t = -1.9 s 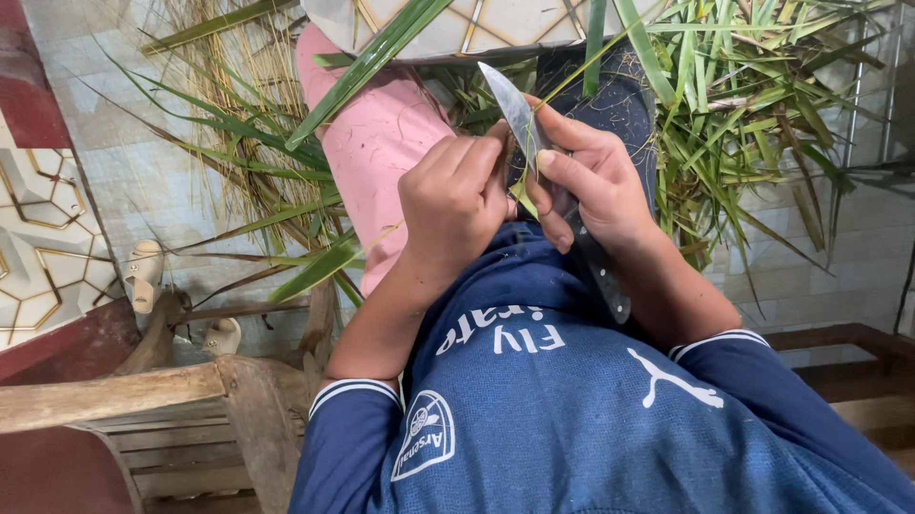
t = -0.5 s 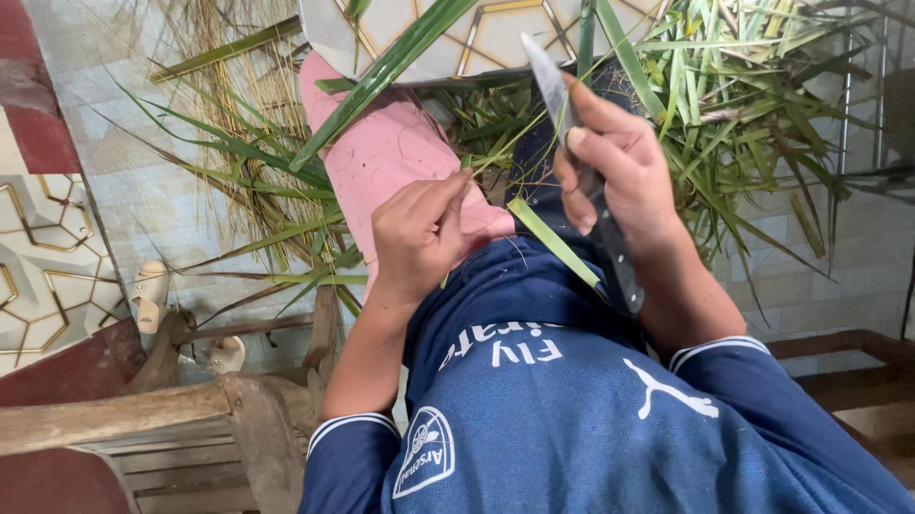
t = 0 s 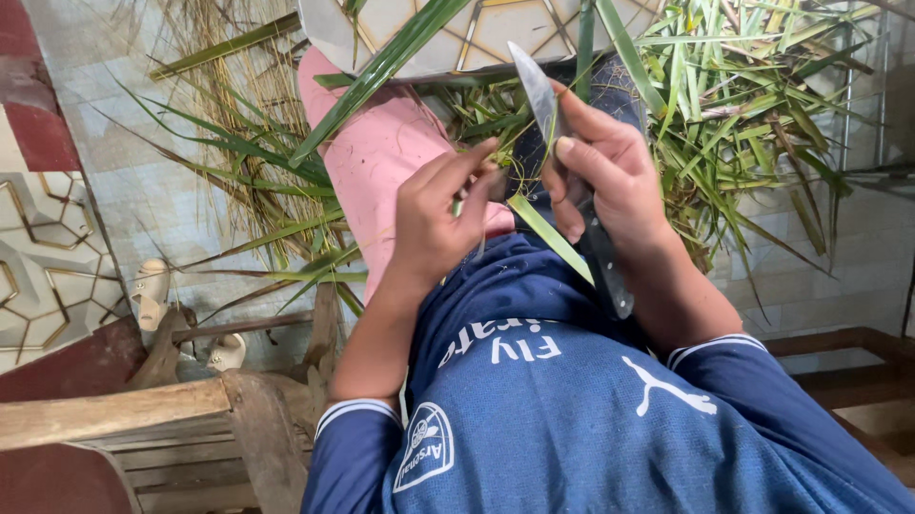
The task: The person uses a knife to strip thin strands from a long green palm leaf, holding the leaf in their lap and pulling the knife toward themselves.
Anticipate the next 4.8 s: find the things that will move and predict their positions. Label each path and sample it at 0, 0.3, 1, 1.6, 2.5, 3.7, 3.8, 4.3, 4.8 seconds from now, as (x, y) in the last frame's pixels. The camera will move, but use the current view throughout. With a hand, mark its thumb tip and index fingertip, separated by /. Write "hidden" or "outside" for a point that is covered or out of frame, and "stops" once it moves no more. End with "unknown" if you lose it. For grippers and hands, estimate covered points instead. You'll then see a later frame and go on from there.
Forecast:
black-handled knife: (575, 183) (582, 187) (651, 159) (660, 157) (710, 131) (790, 56) (796, 51) (782, 57) (532, 138)
green palm leaf with thin midrib: (526, 128) (539, 124) (584, 113) (589, 116) (597, 103) (526, 95) (539, 84) (271, 151) (366, 116)
left hand: (494, 174)/(495, 144) (509, 158)/(517, 149) (503, 176)/(512, 167) (505, 178)/(512, 169) (474, 196)/(480, 187) (378, 182)/(373, 170) (403, 187)/(394, 165) (230, 195)/(229, 176) (362, 137)/(350, 124)
right hand: (559, 149)/(544, 82) (571, 146)/(556, 82) (644, 115)/(642, 35) (651, 110)/(657, 29) (720, 67)/outside unknown

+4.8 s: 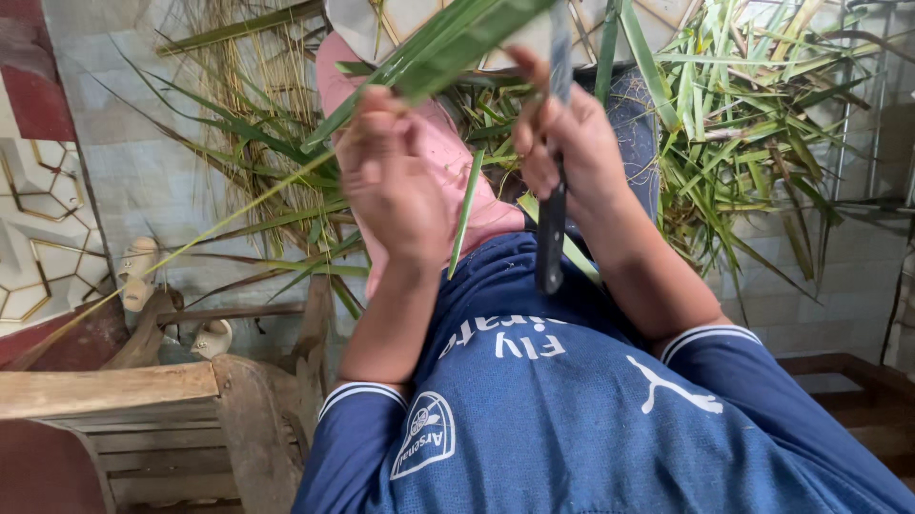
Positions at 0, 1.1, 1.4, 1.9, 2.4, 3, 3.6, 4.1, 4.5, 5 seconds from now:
black-handled knife: (556, 136) (617, 157) (604, 187) (618, 184) (597, 192) (618, 144) (643, 127) (647, 111) (657, 119) (701, 123)
green palm leaf with thin midrib: (393, 100) (558, 95) (554, 103) (577, 128) (564, 143) (559, 149) (544, 158) (562, 147) (560, 166) (572, 168)
left hand: (387, 121)/(377, 107) (549, 117)/(552, 115) (553, 128)/(557, 133) (564, 156)/(568, 165) (538, 178)/(544, 179) (541, 187)/(540, 194) (512, 206)/(515, 196) (518, 218)/(526, 203) (515, 239)/(525, 220) (511, 241)/(523, 224)
right hand: (546, 108)/(511, 60) (621, 127)/(592, 96) (585, 157)/(571, 109) (601, 144)/(576, 108) (585, 159)/(560, 124) (599, 104)/(578, 70) (616, 82)/(597, 56) (628, 49)/(608, 38) (642, 57)/(619, 31) (700, 42)/(686, 38)

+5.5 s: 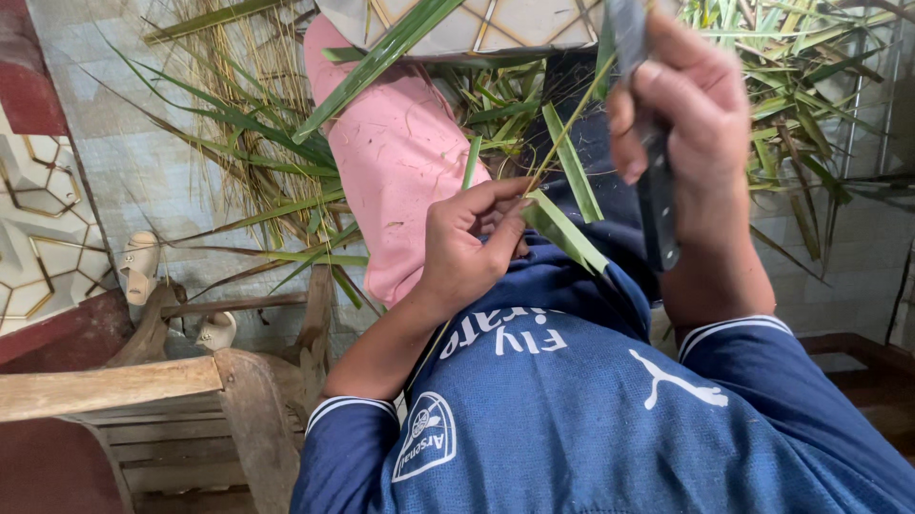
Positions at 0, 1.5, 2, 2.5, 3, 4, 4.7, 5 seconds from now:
black-handled knife: (645, 121) (597, 185) (590, 178) (615, 162) (636, 140) (620, 152) (637, 145) (609, 166)
green palm leaf with thin midrib: (550, 154) (544, 176) (548, 161) (553, 167) (552, 167) (545, 158) stops
left hand: (531, 206)/(533, 182) (528, 204)/(539, 196) (539, 188)/(544, 165) (537, 209)/(540, 187) (529, 210)/(536, 194) (540, 187)/(547, 176) (531, 208)/(539, 196) (553, 186)/(553, 146)
right hand: (630, 78)/(605, 29) (592, 170)/(559, 125) (587, 161)/(557, 109) (603, 139)/(571, 81) (628, 106)/(594, 57) (607, 137)/(569, 81) (620, 114)/(600, 59) (598, 138)/(575, 86)

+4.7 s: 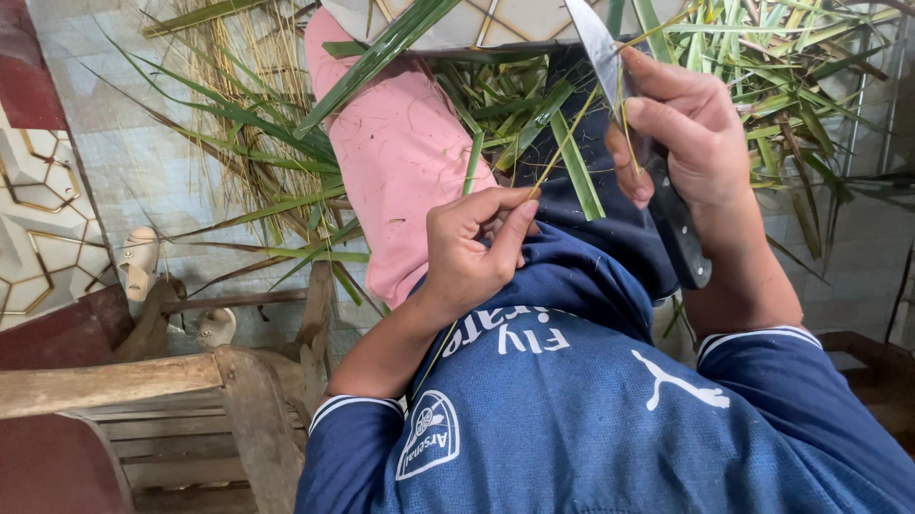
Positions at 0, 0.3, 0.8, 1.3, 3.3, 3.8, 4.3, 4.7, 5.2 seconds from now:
black-handled knife: (640, 143) (612, 164) (604, 147) (737, 74) (663, 119) (649, 124) (631, 133) (577, 166) (566, 174)
green palm leaf with thin midrib: (550, 164) (548, 160) (565, 139) (524, 113) hidden hidden hidden hidden hidden
long green palm leaf: hidden hidden hidden hidden hidden outside (124, 89) (498, 1) (572, 20)
left hand: (532, 206)/(540, 194) (555, 184)/(555, 144) (559, 160)/(573, 150) (519, 136)/(522, 119) unknown
right hand: (623, 111)/(604, 55) (601, 136)/(578, 83) (593, 123)/(579, 57) outside (665, 56)/(653, 49) (649, 71)/(627, 63) (637, 89)/(608, 79) (574, 159)/(560, 74) (556, 158)/(530, 93)

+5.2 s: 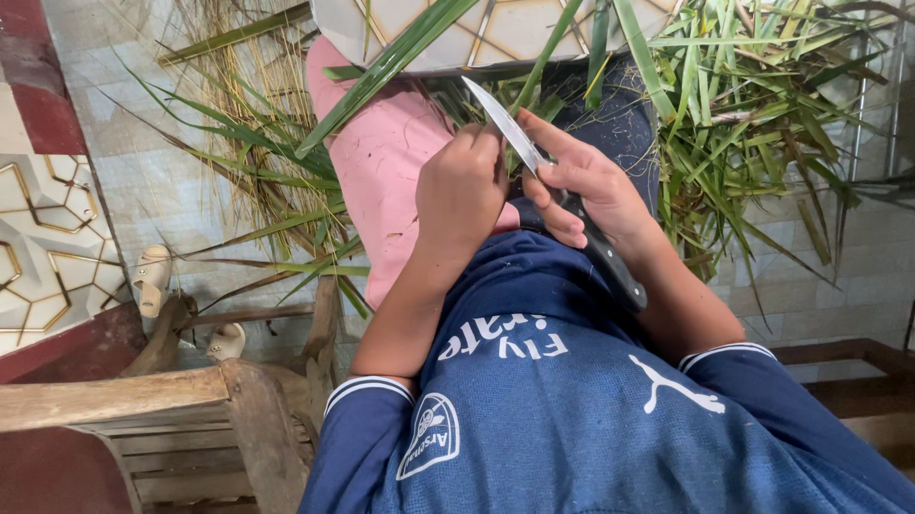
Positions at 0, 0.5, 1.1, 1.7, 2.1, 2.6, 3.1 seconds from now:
black-handled knife: (555, 188) (551, 188) (572, 188) (568, 189) (570, 186) (565, 178) (620, 135)
long green palm leaf: (555, 43) (564, 53) (568, 48) (584, 64) (571, 62) stops
left hand: (500, 148)/(494, 148) (489, 154)/(492, 152) (504, 143)/(500, 136) (502, 160)/(506, 146) (498, 162)/(504, 168) (491, 147)/(503, 150) (507, 156)/(515, 169)
right hand: (544, 174)/(518, 112) (546, 174)/(521, 116) (567, 170)/(522, 124) (560, 168)/(528, 113) (560, 161)/(535, 103) (551, 160)/(528, 99) (590, 96)/(583, 31)

